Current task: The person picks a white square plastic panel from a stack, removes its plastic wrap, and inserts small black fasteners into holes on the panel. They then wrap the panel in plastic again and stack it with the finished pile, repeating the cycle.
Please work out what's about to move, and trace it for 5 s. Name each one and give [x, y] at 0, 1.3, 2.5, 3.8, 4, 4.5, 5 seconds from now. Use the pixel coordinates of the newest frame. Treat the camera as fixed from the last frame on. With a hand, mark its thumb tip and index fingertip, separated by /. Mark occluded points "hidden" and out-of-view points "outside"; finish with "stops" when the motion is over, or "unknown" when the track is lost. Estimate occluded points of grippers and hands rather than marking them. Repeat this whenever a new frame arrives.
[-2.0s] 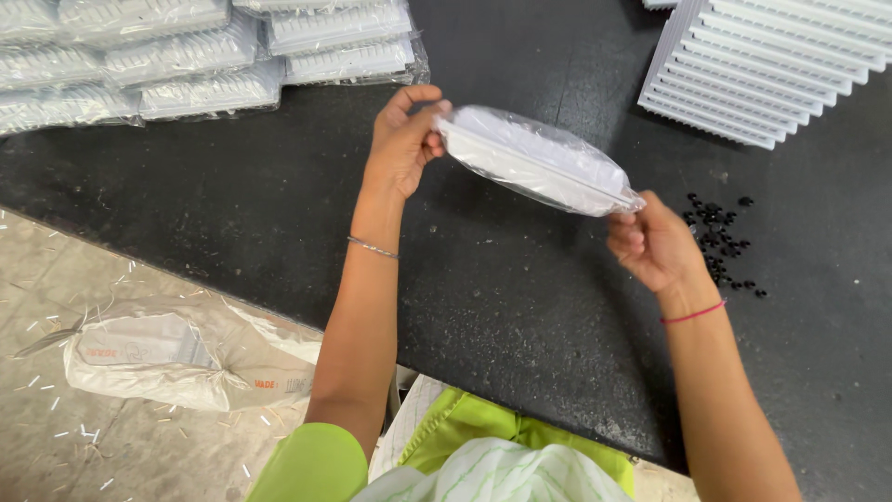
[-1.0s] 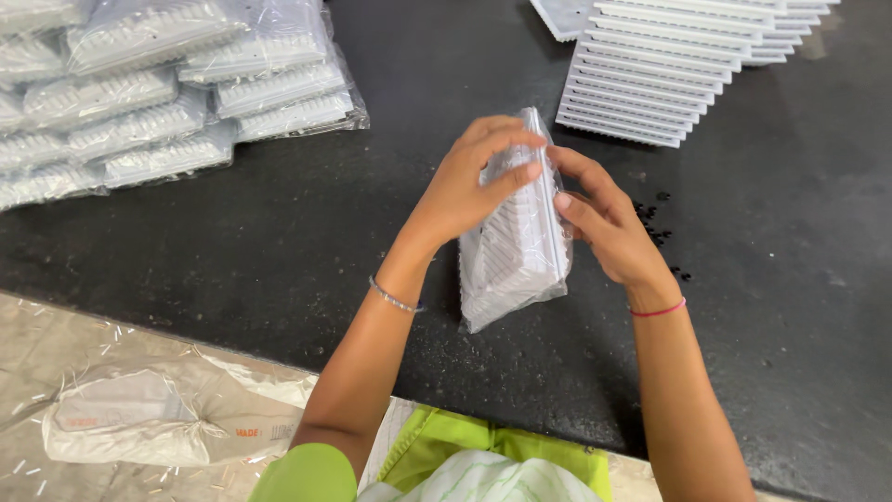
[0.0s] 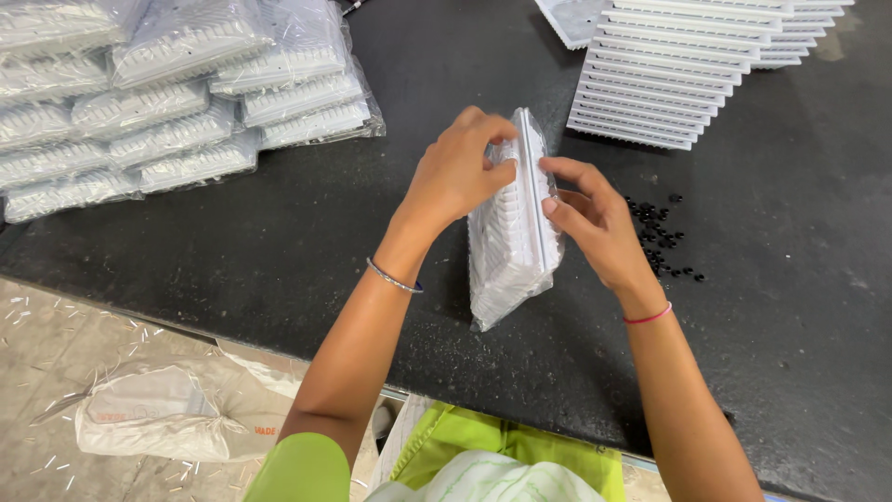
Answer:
white square ribbed plastic panel: [511, 227] [514, 230] [464, 232] [460, 221] [459, 221] [472, 225] [472, 225]
white square ribbed plastic panel: [548, 216] [547, 217] [522, 226] [522, 227] [523, 230] [516, 235] [516, 235]
clear plastic bag: [514, 226] [515, 227] [474, 230] [463, 227] [462, 228] [475, 226] [480, 232]
left hand: [512, 166]/[513, 148] [528, 189]/[526, 174] [496, 226]/[514, 182] [502, 239]/[526, 217] [513, 240]/[525, 222] [528, 163]/[524, 174] [531, 152]/[525, 152]
right hand: [547, 205]/[544, 168] [557, 193]/[558, 208] [539, 227]/[525, 219] [559, 283]/[564, 272] [559, 286]/[564, 275] [577, 258]/[573, 251] [559, 289]/[530, 293]

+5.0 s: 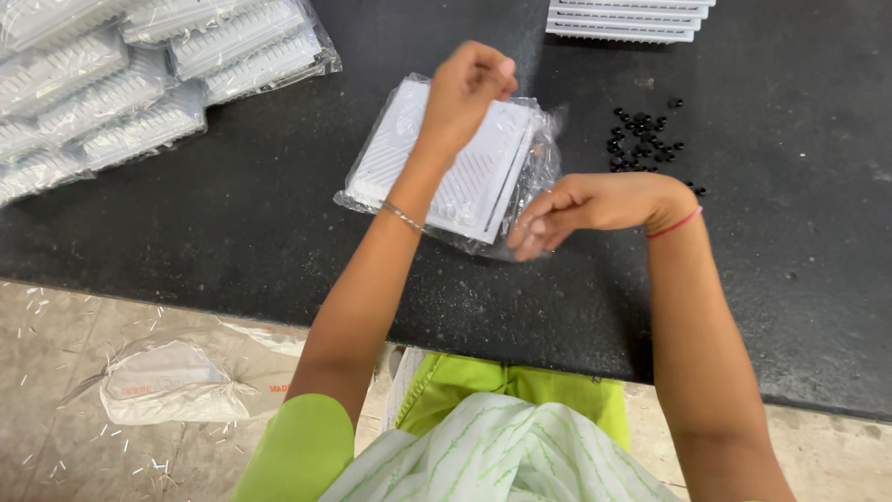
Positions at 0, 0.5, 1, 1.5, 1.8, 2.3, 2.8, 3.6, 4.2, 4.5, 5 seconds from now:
white square ribbed plastic panel: [446, 159] [451, 155] [462, 154] [481, 153] [504, 152] [503, 154] [489, 146] [479, 145] stops
clear plastic bag: [454, 167] [467, 169] [479, 162] [413, 145] [391, 165] [403, 188] [366, 168] [366, 154] [362, 159] [359, 173] [376, 181]
small black fastener: hidden hidden hidden hidden hidden hidden hidden hidden hidden [704, 153] [619, 106]
left hand: [504, 66]/[498, 68] [385, 138]/[387, 130] [394, 143]/[393, 142] [341, 118]/[341, 118] [306, 104]/[304, 107] [388, 154]/[377, 136] [309, 132]/[316, 125] [336, 144]/[329, 130] [329, 117]/[329, 133] [335, 134]/[322, 143] [379, 125]/[375, 110]
right hand: [545, 221]/[515, 228] [536, 164]/[528, 157] [573, 138]/[581, 125] [571, 142]/[567, 142] [591, 132]/[585, 131] [592, 132]/[586, 131] [573, 130]/[568, 127] [704, 147]/[704, 130] [715, 163]/[712, 143] [706, 168]/[708, 146] [618, 119]/[618, 98]

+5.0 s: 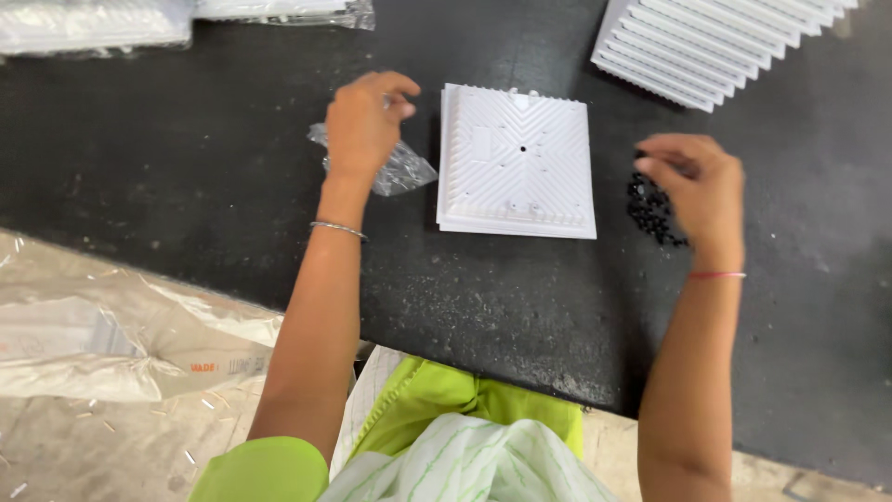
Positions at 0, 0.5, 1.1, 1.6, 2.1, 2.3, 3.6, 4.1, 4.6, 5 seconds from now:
white square ribbed plastic panel: [520, 158] [520, 158] [520, 158] [520, 158] [522, 158] [557, 167] [606, 53] outside outside outside
clear plastic bag: [390, 165] [399, 171] [398, 178] [401, 192] [406, 203] [421, 214] [387, 186] [392, 186] stops
small black fastener: [640, 155] [531, 147] [531, 148] [530, 148] [528, 149] [562, 157] [579, 40] hidden hidden hidden
left hand: [405, 106]/[407, 88] [436, 110]/[422, 101] [433, 126]/[426, 109] [442, 139]/[439, 124] [431, 144]/[449, 136] [446, 159]/[471, 140] [413, 125]/[411, 117] stops
right hand: [641, 168]/[646, 149] [537, 151]/[529, 134] [542, 155]/[533, 137] [567, 168]/[531, 155] [614, 147]/[611, 123] [642, 162]/[635, 157] [683, 68]/[676, 31] outside unknown

